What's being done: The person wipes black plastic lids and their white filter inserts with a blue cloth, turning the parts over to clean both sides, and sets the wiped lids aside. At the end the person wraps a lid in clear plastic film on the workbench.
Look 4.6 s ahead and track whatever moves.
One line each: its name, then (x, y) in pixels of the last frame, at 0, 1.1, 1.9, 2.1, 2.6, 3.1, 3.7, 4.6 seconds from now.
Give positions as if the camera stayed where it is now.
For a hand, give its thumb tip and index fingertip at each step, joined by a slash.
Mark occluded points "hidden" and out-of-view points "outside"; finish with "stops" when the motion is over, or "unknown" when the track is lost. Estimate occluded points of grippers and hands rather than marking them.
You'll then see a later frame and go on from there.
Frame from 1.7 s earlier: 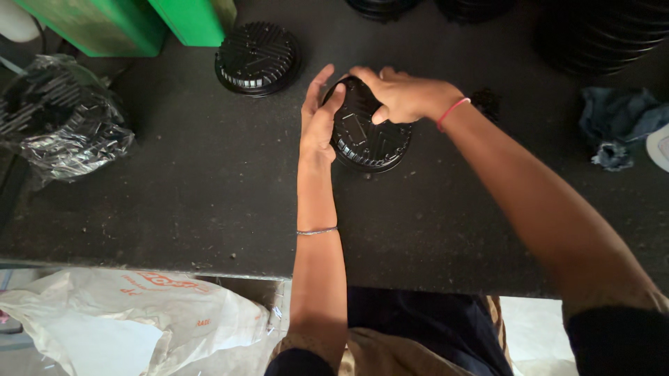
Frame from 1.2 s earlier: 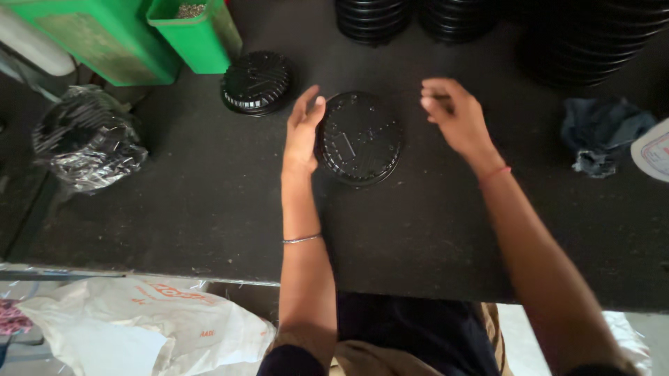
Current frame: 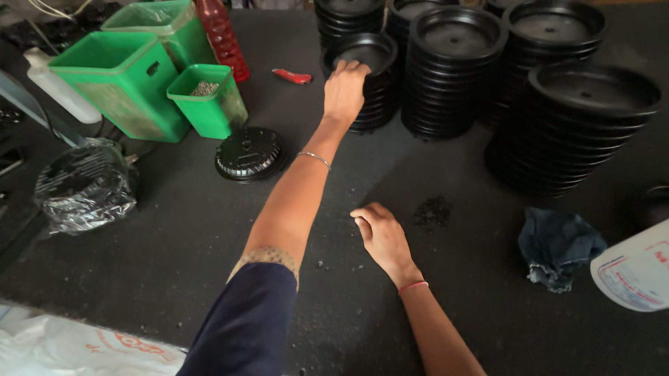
black plastic lid: (360, 56) (350, 74) stops
black plastic lid with white insert: (251, 154) (251, 154) (234, 170) (225, 178) (363, 176) (355, 220) (362, 214) (328, 192)
blue cloth: (558, 247) (558, 247) (558, 247) (558, 247) (558, 247) (558, 247) (558, 247) (529, 238)
left hand: (356, 80)/(372, 65) (356, 108)/(365, 79) (215, 173)/(210, 177) (208, 182)/(202, 170) (331, 193)/(321, 161) (278, 178)/(334, 171) (281, 184)/(333, 176) (273, 180)/(296, 182)
right hand: (358, 220)/(355, 215) (359, 218)/(355, 213) (358, 222)/(354, 216) (358, 219)/(354, 213) (428, 200)/(393, 192) (415, 200)/(375, 192) (423, 202)/(386, 192) (506, 220)/(543, 211)

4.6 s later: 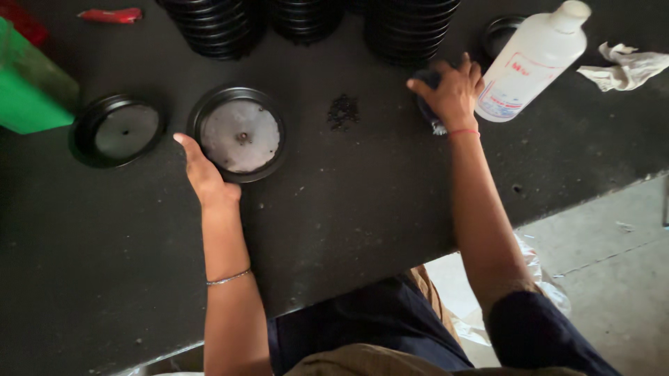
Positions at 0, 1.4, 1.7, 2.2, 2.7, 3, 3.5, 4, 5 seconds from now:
black plastic lid with white insert: (240, 134) (231, 138) (227, 138) (224, 137) (218, 141) (216, 141) (212, 140) (230, 131) (249, 131)
blue cloth: (431, 94) outside (539, 7) (570, 8) (568, 130) (551, 128) hidden hidden (309, 91)
white plastic bottle: (531, 65) (531, 65) (526, 87) (523, 106) (623, 73) (619, 75) (547, 88) (494, 97) (492, 77)
left hand: (175, 134)/(202, 132) (169, 143)/(189, 153) (165, 144)/(186, 154) (161, 144)/(183, 151) (153, 147)/(175, 152) (151, 149)/(172, 155) (142, 147)/(162, 147) (182, 124)/(195, 117) (217, 119)/(208, 100)
right hand: (410, 86)/(433, 67) (582, 7)/outside (555, 17)/outside (536, 15)/(565, 14) (618, 78)/(588, 74) (596, 84)/(556, 91) unknown

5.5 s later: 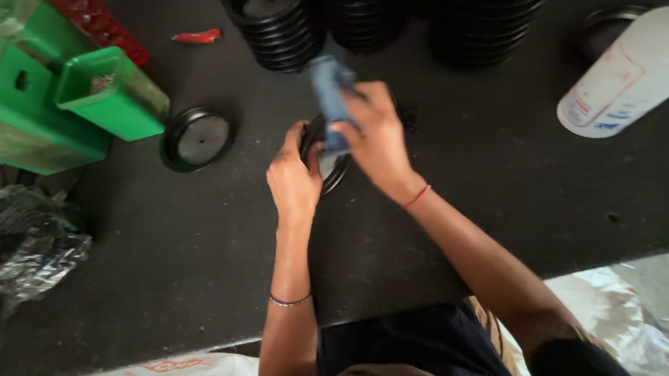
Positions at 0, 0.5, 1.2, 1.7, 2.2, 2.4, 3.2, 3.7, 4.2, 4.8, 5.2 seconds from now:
black plastic lid with white insert: (327, 154) (330, 150) (326, 156) (324, 146) (315, 156) (316, 157) (315, 161) (293, 127) (235, 139) (269, 138) (283, 139)
blue cloth: (332, 99) (358, 117) (321, 105) (360, 128) (329, 127) (331, 125) (286, 131) (321, 162) (333, 178) (506, 108) (506, 108)
left hand: (315, 143)/(304, 125) (319, 140)/(308, 121) (311, 143)/(300, 122) (315, 144)/(295, 122) (307, 148)/(290, 135) (307, 148)/(292, 138) (316, 157)/(296, 138) (275, 136)/(262, 130) (214, 150)/(206, 142) (241, 145)/(246, 135) (252, 145)/(261, 139)
right hand: (334, 130)/(336, 97) (350, 125)/(361, 108) (338, 127)/(339, 108) (354, 130)/(364, 119) (336, 132)/(343, 118) (332, 134)/(338, 119) (332, 133)/(320, 118) (340, 150)/(337, 145) (349, 175)/(344, 169) (457, 102)/(457, 81) (423, 111)/(416, 100)

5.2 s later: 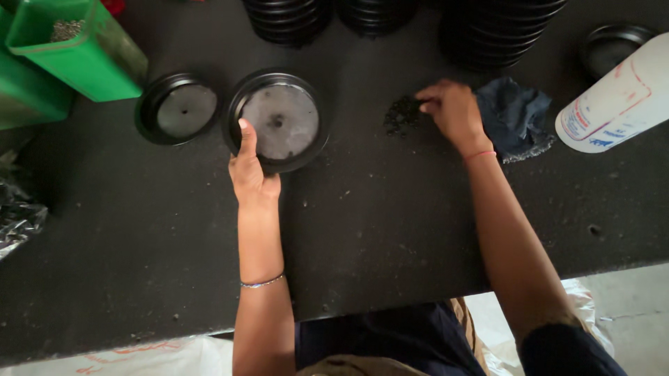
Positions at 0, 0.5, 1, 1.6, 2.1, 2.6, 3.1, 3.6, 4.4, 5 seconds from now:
black plastic lid with white insert: (277, 120) (301, 123) (327, 125) (290, 131) (325, 146) (323, 142) (325, 141) (326, 141) (337, 136) (342, 134)
left hand: (244, 123)/(253, 118) (260, 118)/(261, 114) (316, 130)/(306, 107) (234, 129)/(234, 107) (286, 129)/(277, 115) (301, 128)/(276, 105) (300, 127)/(276, 103) (299, 128)/(276, 104) (316, 128)/(289, 93) (324, 132)/(297, 90)
right hand: (424, 107)/(418, 95) (424, 108)/(426, 104) (423, 108)/(423, 103) (426, 109)/(429, 102) (365, 125)/(364, 113) (340, 142)/(337, 131) (341, 142)/(338, 133) (340, 143)/(337, 133) (348, 149)/(357, 80) (349, 150)/(361, 75)

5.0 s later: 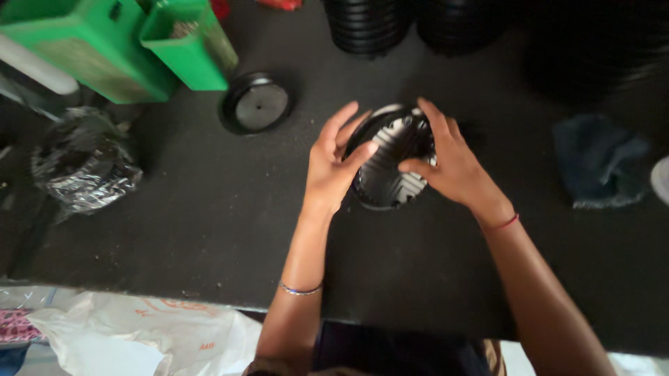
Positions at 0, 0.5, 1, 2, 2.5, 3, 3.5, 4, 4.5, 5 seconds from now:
black plastic lid with white insert: (390, 157) (358, 79) outside outside stops
black plastic lid with grey insert: (257, 102) (257, 102) (257, 102) (257, 102) (259, 102) (323, 102) (353, 155) (347, 153) stops
blue cloth: (600, 160) (600, 160) (600, 160) (600, 160) (600, 160) (600, 160) (600, 160) (562, 151) (518, 118) (406, 152)
left hand: (375, 149)/(357, 106) (336, 105)/(333, 79) outside (352, 68)/(356, 31) (273, 130)/(269, 115) (303, 150)/(311, 138) (365, 202)/(371, 181) (415, 160)/(417, 142) (406, 144)/(401, 123) (383, 136)/(384, 129)
right hand: (396, 170)/(422, 99) (407, 145)/(405, 135) (382, 160)/(380, 149) (385, 156)/(379, 145) (384, 154)/(378, 148) (401, 146)/(394, 139) (472, 113)/(470, 105) (545, 168)/(557, 148) (547, 105)/(547, 95) (426, 138)/(424, 120)

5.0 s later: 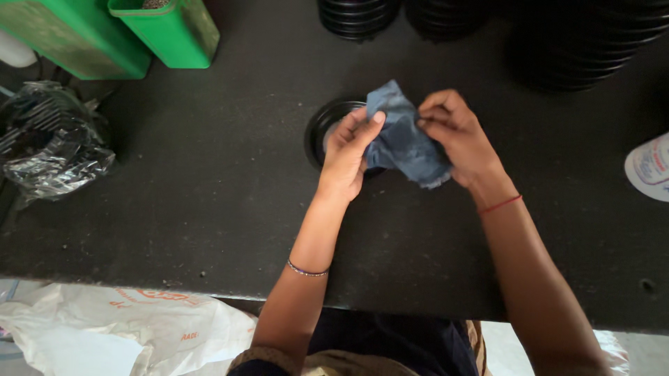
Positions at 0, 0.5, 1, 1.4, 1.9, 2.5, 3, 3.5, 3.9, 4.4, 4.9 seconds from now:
black plastic lid with grey insert: (337, 134) (337, 134) (355, 139) (352, 129) (364, 131) (366, 130) (371, 130) (372, 132) (368, 142) (377, 133) (372, 131)
blue cloth: (405, 136) (400, 148) (450, 110) (448, 113) (418, 120) (411, 122) (433, 106) (415, 123) (373, 112) (411, 106) (410, 127)
left hand: (379, 119)/(379, 112) (378, 115)/(380, 107) (318, 137)/(296, 134) (315, 120)/(309, 106) (343, 111)/(342, 93) (346, 116)/(351, 88) (348, 120)/(356, 89) (353, 123)/(362, 89) (349, 129)/(361, 98) (359, 123)/(371, 90) (352, 121)/(362, 90)
right hand: (421, 123)/(420, 104) (398, 140)/(392, 122) (455, 94)/(459, 88) (448, 104)/(451, 78) (411, 127)/(426, 92) (401, 132)/(423, 94) (425, 119)/(445, 82) (399, 133)/(420, 97) (389, 124)/(379, 83) (398, 111)/(415, 91) (395, 117)/(417, 111)

